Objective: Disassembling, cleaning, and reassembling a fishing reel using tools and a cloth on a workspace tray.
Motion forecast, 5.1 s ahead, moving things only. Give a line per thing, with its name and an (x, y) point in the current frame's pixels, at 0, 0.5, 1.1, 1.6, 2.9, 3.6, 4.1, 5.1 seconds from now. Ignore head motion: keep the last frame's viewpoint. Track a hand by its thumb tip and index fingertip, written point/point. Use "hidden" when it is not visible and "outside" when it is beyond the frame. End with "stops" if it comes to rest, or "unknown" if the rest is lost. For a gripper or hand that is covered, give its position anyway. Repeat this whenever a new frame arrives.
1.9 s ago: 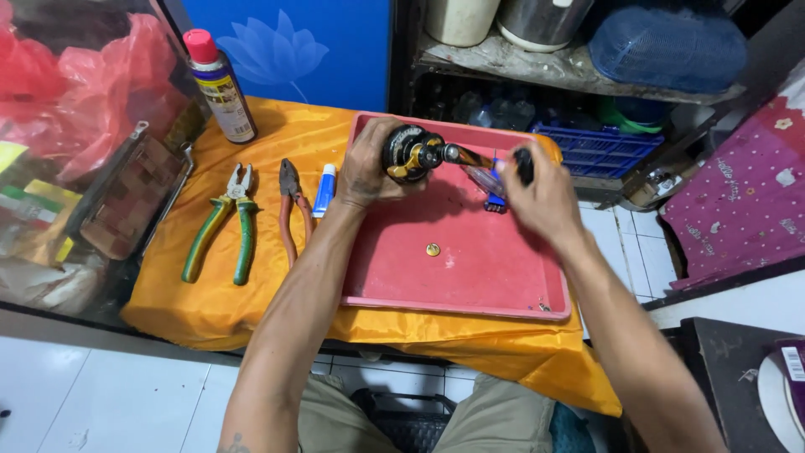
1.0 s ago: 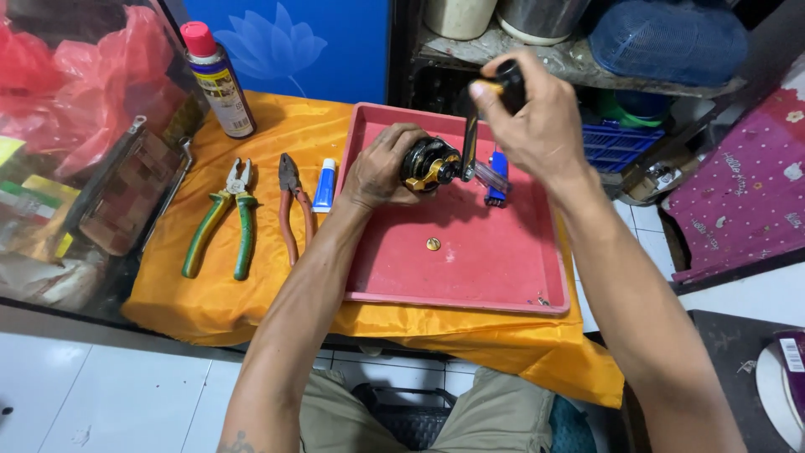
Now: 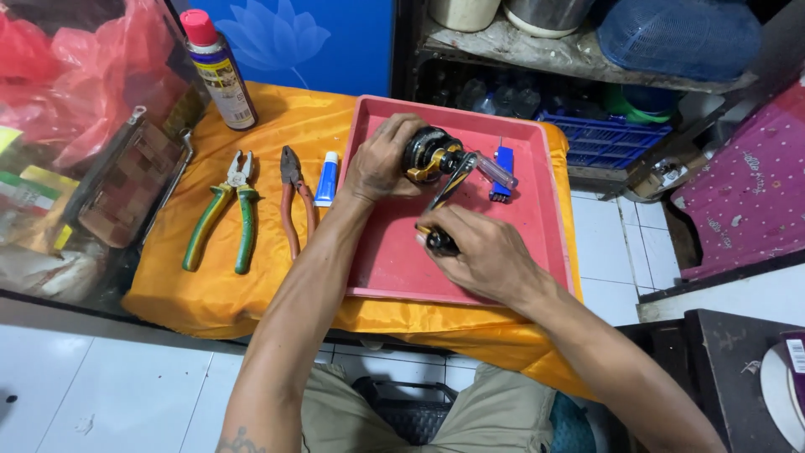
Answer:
black and gold fishing reel: (431, 155) (436, 164) (417, 142) (432, 154) (434, 155) (420, 141) (423, 156) (422, 159)
left hand: (431, 181)/(427, 127) (439, 186)/(433, 133) (437, 169)/(415, 107) (446, 200)/(432, 131) (435, 177)/(427, 118) (432, 159)/(416, 113) (434, 178)/(426, 128) (441, 188)/(422, 130)
right hand: (428, 246)/(421, 228) (485, 96)/(499, 81) (489, 209)/(491, 195) (425, 200)/(420, 179) (446, 197)/(449, 178) (492, 184)/(501, 174) (393, 255)/(388, 217) (466, 87)/(493, 29)

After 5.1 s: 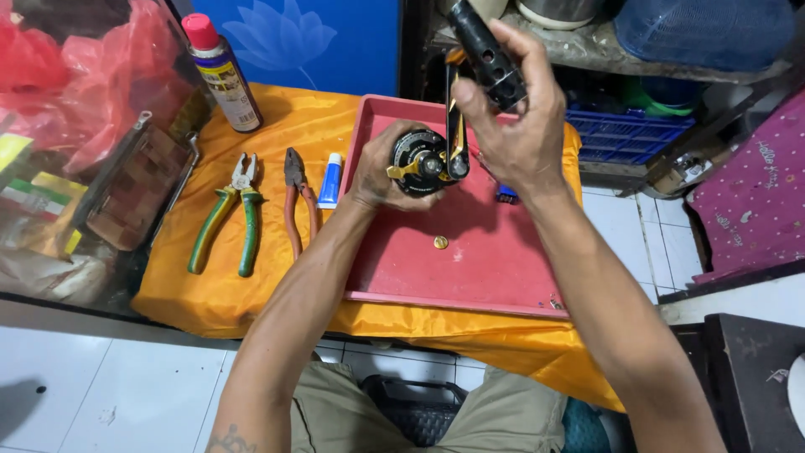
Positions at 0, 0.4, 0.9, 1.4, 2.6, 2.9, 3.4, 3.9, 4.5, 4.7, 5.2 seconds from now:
black and gold fishing reel: (421, 162) (410, 147) (417, 154) (429, 163) (429, 164) (429, 162) (406, 150) (399, 150) (429, 149) (431, 150) (431, 178)
left hand: (443, 190)/(423, 131) (438, 190)/(419, 123) (440, 181)/(424, 125) (447, 190)/(433, 133) (445, 187)/(428, 136) (442, 189)/(429, 135) (441, 180)/(411, 120) (437, 174)/(405, 119) (451, 184)/(428, 121) (460, 182)/(441, 127) (447, 215)/(432, 165)
right hand: (463, 89)/(492, 27) (411, 174)/(435, 119) (423, 170)/(427, 142) (438, 180)/(459, 134) (437, 181)/(441, 153) (434, 184)/(442, 150) (439, 189)/(433, 154) (436, 185)/(449, 185) (446, 153)/(452, 150) (452, 160)/(454, 166) (446, 169)/(450, 178)

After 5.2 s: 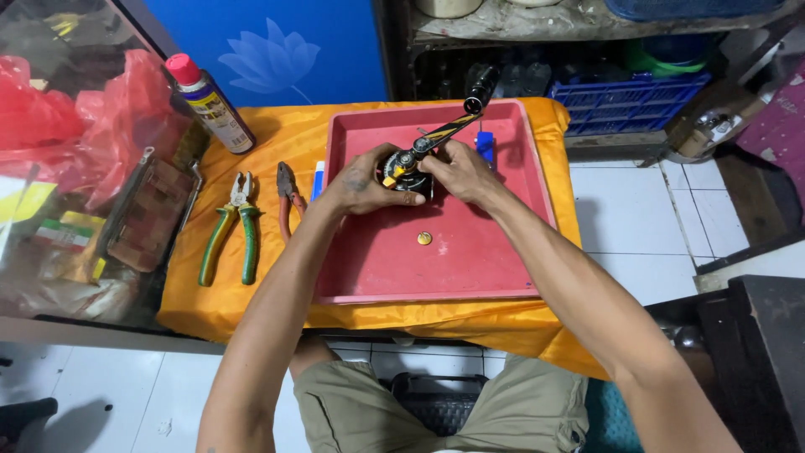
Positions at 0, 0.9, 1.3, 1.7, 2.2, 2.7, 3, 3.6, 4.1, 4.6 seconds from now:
black and gold fishing reel: (406, 172) (400, 176) (402, 173) (399, 174) (397, 181) (408, 188) (408, 192) (408, 195) (408, 191) (393, 182)
left hand: (423, 205)/(408, 160) (409, 210)/(406, 149) (406, 205)/(403, 144) (410, 212)/(405, 147) (416, 223)/(402, 153) (421, 217)/(406, 156) (419, 222)/(397, 162) (418, 229)/(396, 172) (415, 226)/(397, 166) (411, 221)/(400, 158)
right hand: (417, 161)/(426, 169) (499, 230)/(498, 193) (556, 435)/(574, 417) (548, 308)/(556, 296) (394, 197)/(404, 156) (427, 193)/(412, 152) (425, 190)/(413, 150) (422, 177)/(407, 160) (403, 221)/(403, 166) (398, 203)/(409, 167)

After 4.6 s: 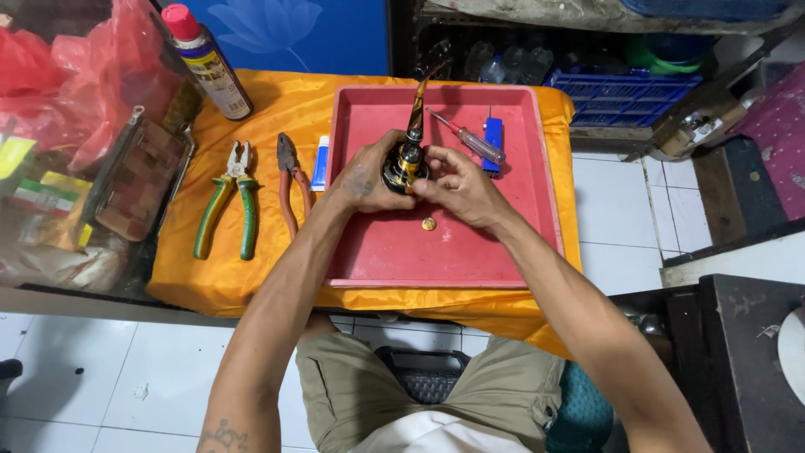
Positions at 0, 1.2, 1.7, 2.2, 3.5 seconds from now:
left hand: (422, 207)/(414, 142) (426, 200)/(424, 131) (424, 203)/(424, 123) (418, 184)/(400, 101) (429, 196)/(419, 123)
right hand: (412, 189)/(422, 151) (409, 184)/(404, 150) (411, 197)/(411, 154) (413, 192)/(415, 154) (402, 192)/(437, 138)

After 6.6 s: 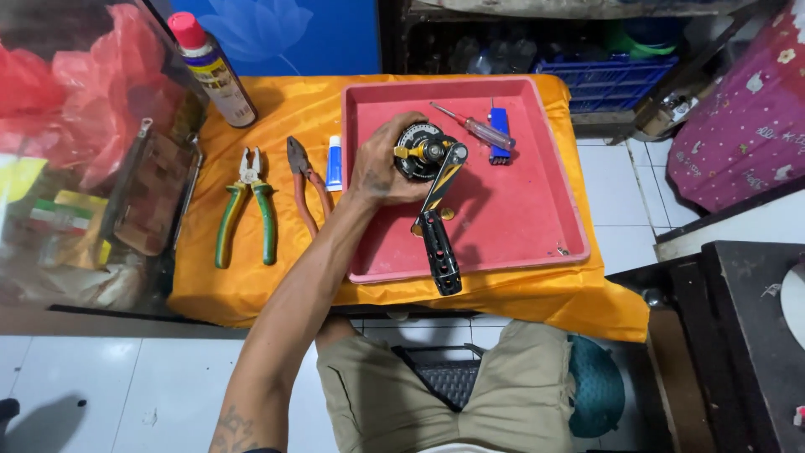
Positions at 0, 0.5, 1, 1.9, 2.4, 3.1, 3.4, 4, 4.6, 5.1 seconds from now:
black and gold fishing reel: (424, 152) (438, 145) (466, 155) (459, 139) (468, 135) (476, 150) stops
crumpled white tissue wad: hidden hidden (537, 107) (442, 105) (441, 111) (452, 122) (460, 119) (435, 90) (431, 91) (447, 111)
left hand: (445, 181)/(425, 119) (440, 181)/(421, 120) (446, 192)/(438, 134) (437, 193)/(443, 142) (422, 159)/(421, 139) (410, 140)/(424, 87) (440, 139)/(437, 101) (435, 104)/(418, 76) (422, 86)/(405, 81) (400, 117)/(410, 81)

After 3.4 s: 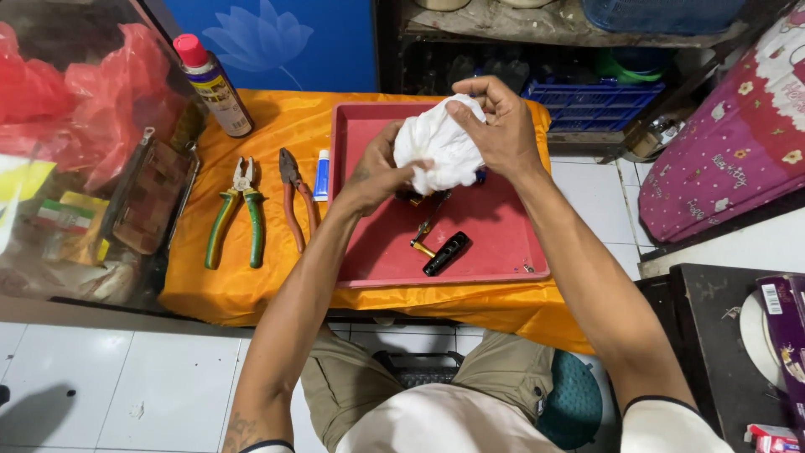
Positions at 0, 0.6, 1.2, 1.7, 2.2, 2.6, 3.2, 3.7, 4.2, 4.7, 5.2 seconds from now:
crumpled white tissue wad: (439, 146) (416, 120) (412, 120) (427, 138) (440, 117) (433, 125) (435, 150) (408, 119) (378, 106) (461, 132) (411, 113)
white tissue sheet: hidden hidden hidden hidden hidden hidden (512, 101) (483, 157) (478, 155) (505, 106) (513, 136)
left hand: (420, 163)/(420, 127) (415, 133)/(401, 106) (403, 116)/(389, 111) (384, 141)/(396, 109) (403, 123)/(413, 111) (391, 118)/(400, 100) (416, 136)/(419, 114) (387, 127)/(386, 111) (348, 113)/(341, 95) (459, 161)/(450, 141) (407, 122)/(380, 91)
right hand: (452, 103)/(457, 90) (425, 155)/(456, 131) (446, 124)/(457, 117) (497, 101)/(489, 89) (415, 157)/(440, 140) (473, 114)/(477, 107) (532, 85)/(522, 77) (520, 91)/(490, 114) (475, 107)/(476, 120) (523, 61)/(482, 93) (508, 99)/(489, 102)

